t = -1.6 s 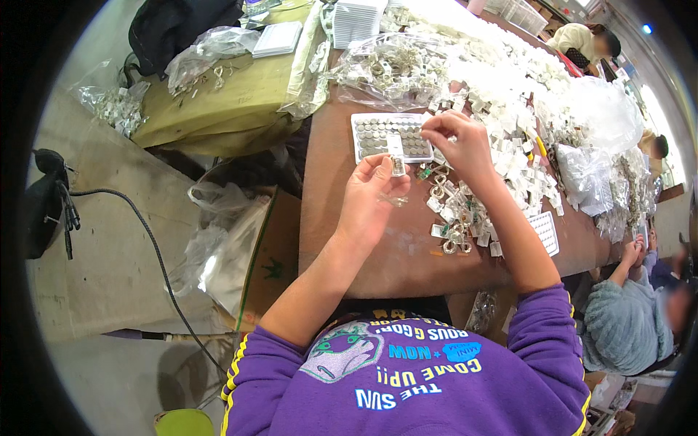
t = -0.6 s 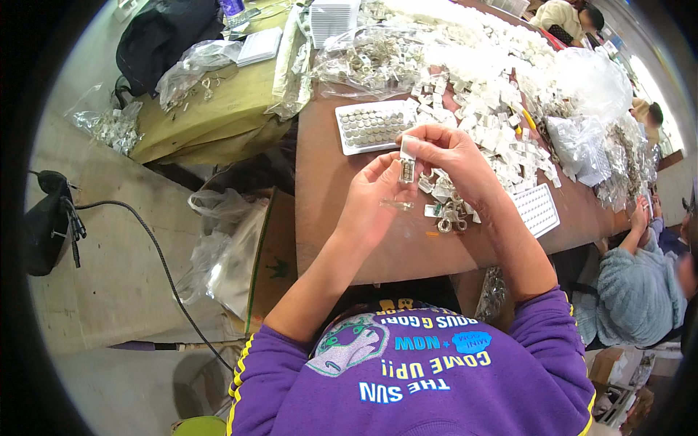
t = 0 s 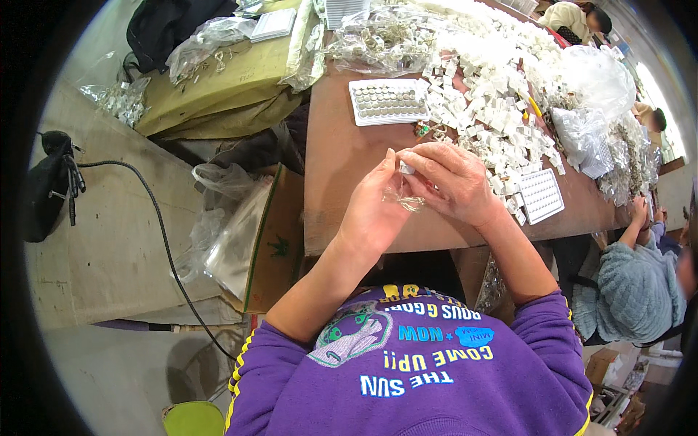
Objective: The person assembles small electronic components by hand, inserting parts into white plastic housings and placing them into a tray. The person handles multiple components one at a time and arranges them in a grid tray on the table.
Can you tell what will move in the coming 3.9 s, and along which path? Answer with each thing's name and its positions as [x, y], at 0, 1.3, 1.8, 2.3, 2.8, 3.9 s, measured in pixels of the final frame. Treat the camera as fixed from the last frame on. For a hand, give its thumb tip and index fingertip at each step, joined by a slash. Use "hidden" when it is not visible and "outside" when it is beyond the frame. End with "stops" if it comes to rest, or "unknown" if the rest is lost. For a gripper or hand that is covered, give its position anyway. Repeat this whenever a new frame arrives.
white plastic light housing with key clasp: [406, 168] [382, 170] [385, 174] [387, 176] [388, 180] [388, 186]
left hand: [385, 154]/[404, 152] [369, 172]/[374, 158] [373, 174]/[377, 160] [375, 176]/[381, 165] [375, 174]/[385, 163] [377, 175]/[389, 170]
right hand: [413, 178]/[409, 155] [426, 186]/[429, 184] [424, 180]/[427, 180] [408, 173]/[403, 165] [404, 175]/[394, 162] [400, 183]/[401, 177]

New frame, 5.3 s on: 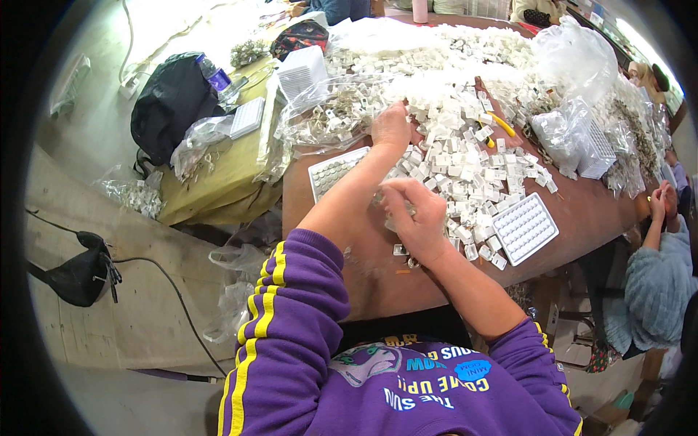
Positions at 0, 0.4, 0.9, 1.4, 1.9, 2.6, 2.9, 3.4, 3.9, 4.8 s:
white hinged plastic housing: hidden hidden [328, 200] [339, 214] [329, 208] [344, 218] [340, 220] [343, 205] [349, 208] [354, 213]
metal key clasp with small circuit board: hidden hidden hidden [375, 220] [370, 218] [370, 200] [367, 198] [380, 206] [380, 224] [382, 230]
left hand: [407, 122]/[403, 113] [337, 161]/[336, 154] [314, 195]/[313, 186] [363, 205]/[366, 192] [347, 198]/[354, 191] [365, 207]/[366, 201] [362, 208]/[365, 205] [351, 208]/[353, 183] [357, 221]/[348, 208] [354, 223]/[348, 218]
right hand: [389, 190]/[387, 184] [427, 162]/[422, 164] [394, 185]/[387, 182] [372, 215]/[370, 215] [374, 218]/[375, 216] [380, 212]/[372, 201] [380, 211]/[368, 204] [379, 199]/[376, 189] [369, 209]/[367, 212] [367, 215]/[369, 220]

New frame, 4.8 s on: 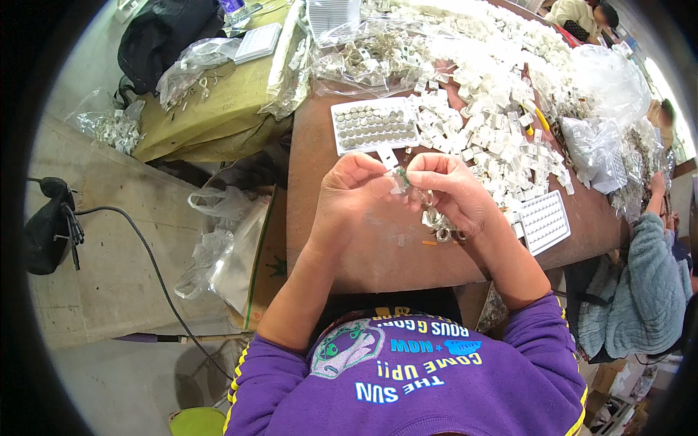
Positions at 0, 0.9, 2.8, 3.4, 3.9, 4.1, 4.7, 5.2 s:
white hinged plastic housing: [393, 169] [401, 167] [365, 152] [370, 152] [370, 149] [371, 150] [372, 149] [376, 154]
metal key clasp with small circuit board: [423, 195] [430, 198] [382, 187] stops
left hand: [390, 181]/[382, 174] [398, 182]/[389, 174] [357, 155]/[360, 152] [360, 153]/[367, 150] [360, 152]/[365, 145] [360, 152]/[364, 145] [361, 152]/[365, 145] [369, 157]/[369, 151]
right hand: [409, 176]/[408, 181] [413, 162]/[412, 175] [422, 122]/[412, 113] [414, 108]/[416, 107] [410, 108]/[406, 105] [413, 108]/[407, 104] [408, 107]/[404, 103] [386, 166]/[385, 157]

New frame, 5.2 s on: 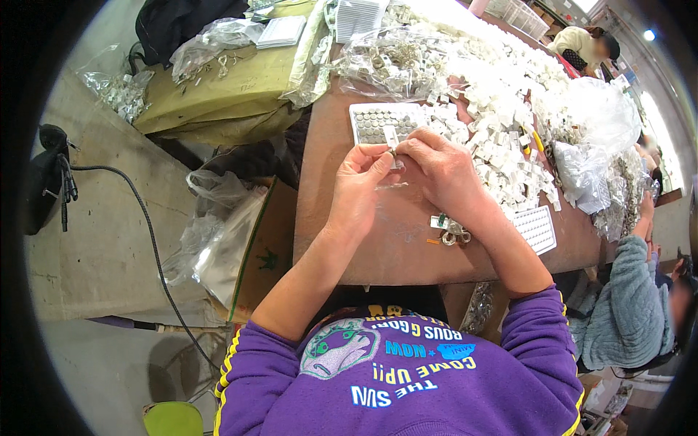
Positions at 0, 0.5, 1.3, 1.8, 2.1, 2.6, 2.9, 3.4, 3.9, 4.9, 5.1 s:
white hinged plastic housing: [394, 153] [398, 158] [386, 149] [399, 158] [389, 153] [400, 181] [389, 180] [366, 179] [346, 201] [363, 209] [359, 211]
metal key clasp with small circuit board: [393, 185] [392, 191] [386, 184] [393, 193] [388, 187] [391, 208] [379, 201] [369, 200] [363, 209] [351, 225] [351, 228]
left hand: [388, 155]/[387, 150] [388, 156]/[390, 153] [376, 148]/[380, 146] [389, 157]/[391, 154] [380, 153]/[384, 149] [385, 170]/[400, 163] [373, 170]/[396, 160] [352, 179]/[361, 169] [334, 203]/[338, 190] [353, 206]/[361, 195] [351, 204]/[361, 193]
right hand: [404, 165]/[405, 156] [408, 160]/[403, 147] [410, 115]/[411, 109] [405, 161]/[407, 155] [399, 164]/[398, 152] [401, 174]/[402, 160] [393, 190]/[390, 169] [396, 175]/[397, 153] [396, 203]/[392, 197] [385, 206]/[378, 200] [380, 208]/[369, 200]

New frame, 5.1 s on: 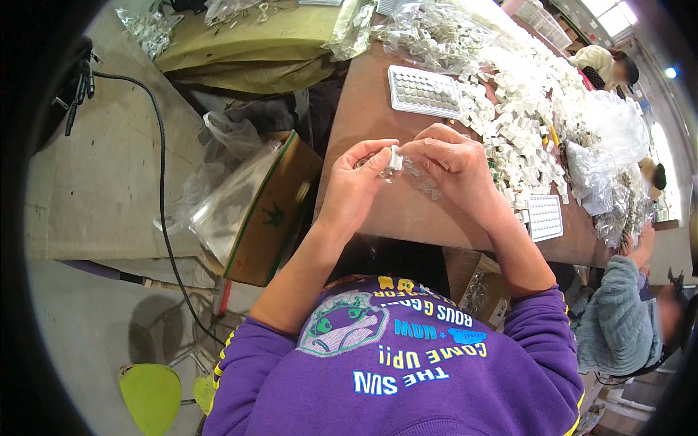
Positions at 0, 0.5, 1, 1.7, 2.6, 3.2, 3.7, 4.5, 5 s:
white hinged plastic housing: [395, 158] [401, 167] [397, 163] [421, 188] hidden hidden hidden hidden hidden
metal key clasp with small circuit board: [384, 174] [386, 180] [384, 178] [387, 209] hidden hidden hidden hidden hidden
metal key clasp with small circuit board: hidden hidden hidden hidden hidden [463, 133] [467, 141] [459, 158] [453, 169]
left hand: [387, 150]/[397, 143] [396, 156]/[402, 152] [391, 152]/[399, 149] [413, 197]/[420, 186] [446, 126]/[445, 117] [440, 116]/[438, 111] [435, 118]/[437, 114] [444, 132]/[448, 123] [440, 129]/[444, 121]
right hand: [417, 158]/[409, 147] [415, 164]/[410, 151] [410, 163]/[412, 157] [462, 132]/[468, 125] [537, 124]/[528, 122] [456, 134]/[452, 122] [471, 134]/[467, 131] [455, 143]/[449, 144] [455, 148]/[453, 151]

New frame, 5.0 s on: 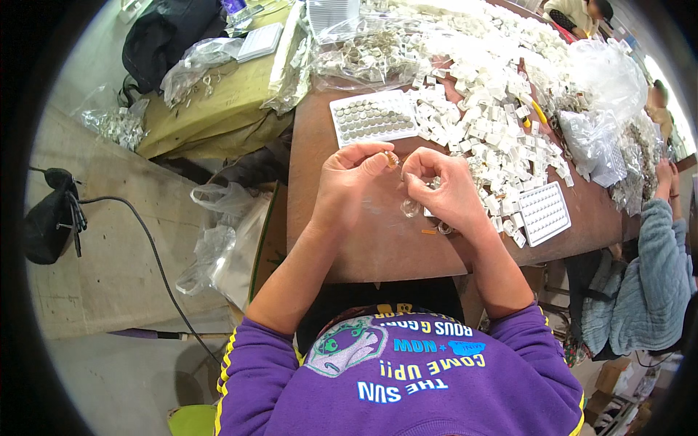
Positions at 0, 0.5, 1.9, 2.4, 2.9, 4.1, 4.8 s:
metal key clasp with small circuit board: [411, 198] [425, 177] [406, 176] [408, 185] [405, 232] [393, 190] [369, 193]
white hinged plastic housing: hidden hidden [366, 133] [372, 138] [397, 168] [365, 147] [356, 143]
left hand: [386, 160]/[391, 149] [394, 161]/[389, 155] [361, 144]/[360, 136] [375, 155]/[366, 148] [392, 184]/[382, 170] [362, 151]/[361, 152] [347, 146]/[353, 145]
right hand: [408, 176]/[408, 179] [405, 163]/[408, 153] [394, 135]/[388, 136] [394, 150]/[391, 154] [395, 180]/[399, 172] [384, 168]/[389, 171] [397, 113]/[397, 107]

